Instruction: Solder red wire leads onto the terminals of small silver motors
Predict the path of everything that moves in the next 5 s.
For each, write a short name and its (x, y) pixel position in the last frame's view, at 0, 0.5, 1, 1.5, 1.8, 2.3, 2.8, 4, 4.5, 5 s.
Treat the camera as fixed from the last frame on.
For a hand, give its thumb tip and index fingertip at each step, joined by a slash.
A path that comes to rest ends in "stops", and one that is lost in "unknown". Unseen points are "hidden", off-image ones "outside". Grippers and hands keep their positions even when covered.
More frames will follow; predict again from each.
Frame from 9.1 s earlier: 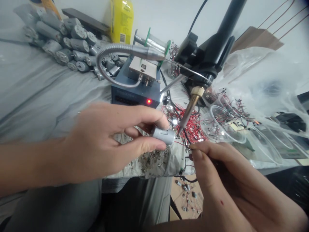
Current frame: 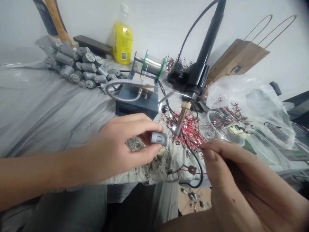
red and black wire lead: (197, 148) (190, 148) (181, 149) (181, 148) (181, 148) (181, 148) (180, 148) (183, 146) stops
right hand: (206, 152)/(202, 150) (199, 153)/(198, 151) (190, 150)/(185, 150) (191, 150)/(189, 153) (193, 152)/(191, 155) (189, 155)/(185, 151) (187, 153)/(183, 153) (188, 153)/(187, 152) (191, 152)/(189, 151) (190, 154)/(186, 153)

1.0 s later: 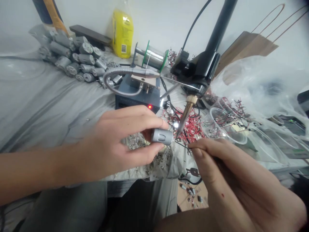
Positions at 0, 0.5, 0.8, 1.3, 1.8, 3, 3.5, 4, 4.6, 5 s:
right hand: (194, 148)/(189, 148) (196, 147)/(194, 151) (198, 149)/(196, 153) (192, 153)/(189, 148) (190, 150)/(187, 150) (191, 151)/(191, 149) (194, 149)/(193, 148) (193, 152)/(190, 150) stops

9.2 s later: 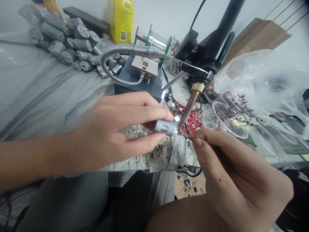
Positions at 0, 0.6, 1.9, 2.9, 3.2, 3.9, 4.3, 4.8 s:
red and black wire lead: (186, 136) (185, 135) (196, 133) (190, 134) (189, 134) (189, 135) (187, 135) (186, 136)
right hand: (194, 143)/(193, 145) (193, 140)/(192, 139) (202, 141)/(200, 140) (197, 142)/(194, 142) (198, 141)/(194, 143) (195, 142)/(191, 142) (194, 141)/(191, 141) (193, 142)/(192, 144)

